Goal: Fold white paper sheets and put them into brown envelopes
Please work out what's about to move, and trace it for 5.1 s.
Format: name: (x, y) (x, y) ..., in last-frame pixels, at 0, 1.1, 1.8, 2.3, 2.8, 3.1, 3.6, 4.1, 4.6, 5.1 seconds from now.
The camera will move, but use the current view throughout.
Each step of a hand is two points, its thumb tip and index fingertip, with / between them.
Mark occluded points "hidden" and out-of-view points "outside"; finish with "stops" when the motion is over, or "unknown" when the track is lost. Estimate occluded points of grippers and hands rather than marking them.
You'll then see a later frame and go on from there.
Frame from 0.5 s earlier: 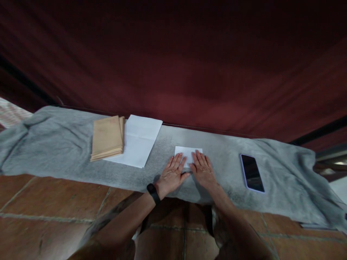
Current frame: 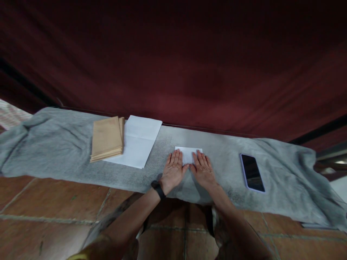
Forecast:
left hand: (187, 165)/(182, 153) (180, 167)/(184, 161) (180, 146)/(178, 143) (176, 156)/(181, 147) (188, 163)/(190, 153) (188, 163)/(187, 151) (190, 166)/(186, 153) (195, 184)/(193, 166) stops
right hand: (191, 166)/(194, 154) (195, 167)/(199, 155) (204, 153)/(200, 154) (203, 157)/(205, 151) (191, 161)/(191, 153) (194, 164)/(198, 154) (195, 166)/(200, 155) (197, 166)/(200, 155) (194, 170)/(192, 158) (196, 169)/(195, 157)

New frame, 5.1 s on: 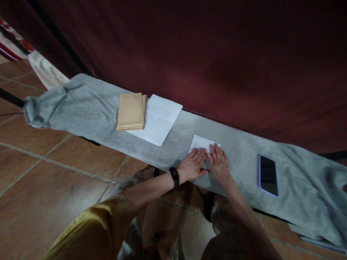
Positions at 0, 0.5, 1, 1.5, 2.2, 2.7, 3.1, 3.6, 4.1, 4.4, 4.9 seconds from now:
folded white paper sheet: (205, 148) (206, 148) (207, 148) (206, 148) (206, 147) (205, 147) (204, 147) (205, 149) (216, 132) (210, 145) (208, 150)
left hand: (208, 173)/(207, 156) (203, 152)/(200, 140) (207, 151)/(208, 141) (208, 152)/(209, 142) (208, 153)/(208, 142) (204, 149)/(202, 138) (203, 149)/(202, 138) (199, 143)/(202, 136) (202, 134)/(204, 135) (200, 152)/(202, 153) (194, 155)/(201, 156)
right hand: (210, 158)/(210, 147) (209, 156)/(213, 146) (211, 151)/(212, 144) (212, 153)/(214, 144) (214, 153)/(216, 144) (210, 150)/(212, 142) (212, 150)/(213, 142) (217, 147)/(215, 140) (230, 141)/(225, 140) (224, 155)/(218, 154) (216, 153)/(212, 147)

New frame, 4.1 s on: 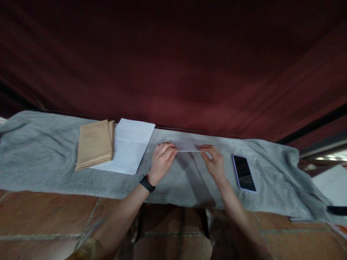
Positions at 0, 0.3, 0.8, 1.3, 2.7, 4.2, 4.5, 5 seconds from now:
folded white paper sheet: (188, 147) (186, 160) (185, 165) (184, 164) (183, 167) (186, 166) stops
left hand: (175, 152)/(177, 152) (177, 170)/(180, 171) (173, 175)/(181, 174) (188, 175)/(184, 160) (180, 175)/(175, 161) (178, 189)/(178, 173) (170, 180)/(177, 173) (171, 178)/(177, 173)
right hand: (202, 152)/(198, 152) (201, 167)/(196, 167) (194, 167)/(190, 161) (188, 171)/(186, 159) (189, 172)/(192, 160) (189, 179)/(191, 165) (190, 180)/(192, 165) (194, 180)/(191, 168)

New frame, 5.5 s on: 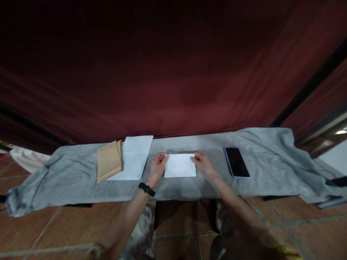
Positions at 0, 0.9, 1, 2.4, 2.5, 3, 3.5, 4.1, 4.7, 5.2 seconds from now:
left hand: (168, 157)/(168, 157) (182, 171)/(180, 161) (179, 171)/(179, 160) (173, 170)/(172, 160) (173, 170)/(171, 160) (174, 169)/(172, 159) (171, 168)/(169, 159) (181, 170)/(176, 159) stops
right hand: (192, 158)/(192, 162) (179, 164)/(179, 156) (178, 168)/(178, 159) (182, 170)/(185, 159) (183, 169)/(187, 158) (185, 168)/(189, 157) (180, 167)/(184, 157) (184, 168)/(185, 158) (189, 171)/(193, 159) (183, 173)/(184, 161)

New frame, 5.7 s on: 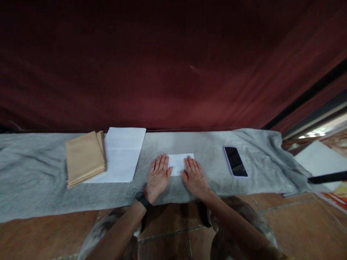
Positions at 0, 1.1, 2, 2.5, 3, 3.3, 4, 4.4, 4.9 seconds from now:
left hand: (171, 168)/(168, 157) (181, 177)/(177, 163) (176, 167)/(171, 156) (176, 168)/(171, 155) (178, 169)/(171, 156) (178, 168)/(171, 156) (171, 166)/(167, 155) (180, 171)/(176, 157) (182, 172)/(175, 158)
right hand: (183, 172)/(186, 160) (182, 171)/(185, 159) (183, 164)/(187, 153) (179, 167)/(179, 156) (183, 167)/(185, 155) (187, 164)/(192, 153) (181, 168)/(184, 156) (184, 168)/(185, 156) (185, 161)/(183, 154)

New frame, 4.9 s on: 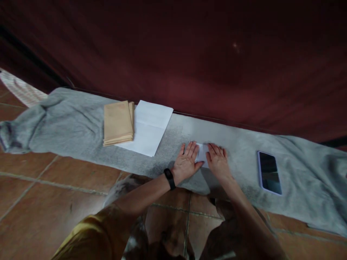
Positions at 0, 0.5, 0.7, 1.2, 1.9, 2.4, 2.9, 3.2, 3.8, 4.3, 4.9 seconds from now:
folded white paper sheet: (202, 155) (204, 151) (206, 141) (202, 152) (198, 151) (196, 152) (195, 153) (195, 153) (194, 153) (198, 152) (209, 146)
left hand: (203, 163)/(198, 147) (201, 156)/(198, 140) (195, 146)/(188, 133) (196, 153)/(197, 151) (194, 148)/(198, 141) (203, 166)/(204, 152) (202, 176)/(202, 165) (200, 180)/(202, 163) (187, 149)/(190, 142) (192, 146)/(190, 147) (195, 149)/(193, 138)
right hand: (208, 153)/(207, 145) (213, 147)/(212, 148) (215, 146)/(216, 148) (215, 146)/(213, 148) (207, 156)/(208, 158) (210, 157)/(212, 158) (200, 157)/(200, 145) (201, 158)/(202, 146) (197, 158)/(202, 145) (192, 166)/(196, 147) (217, 147)/(213, 145)

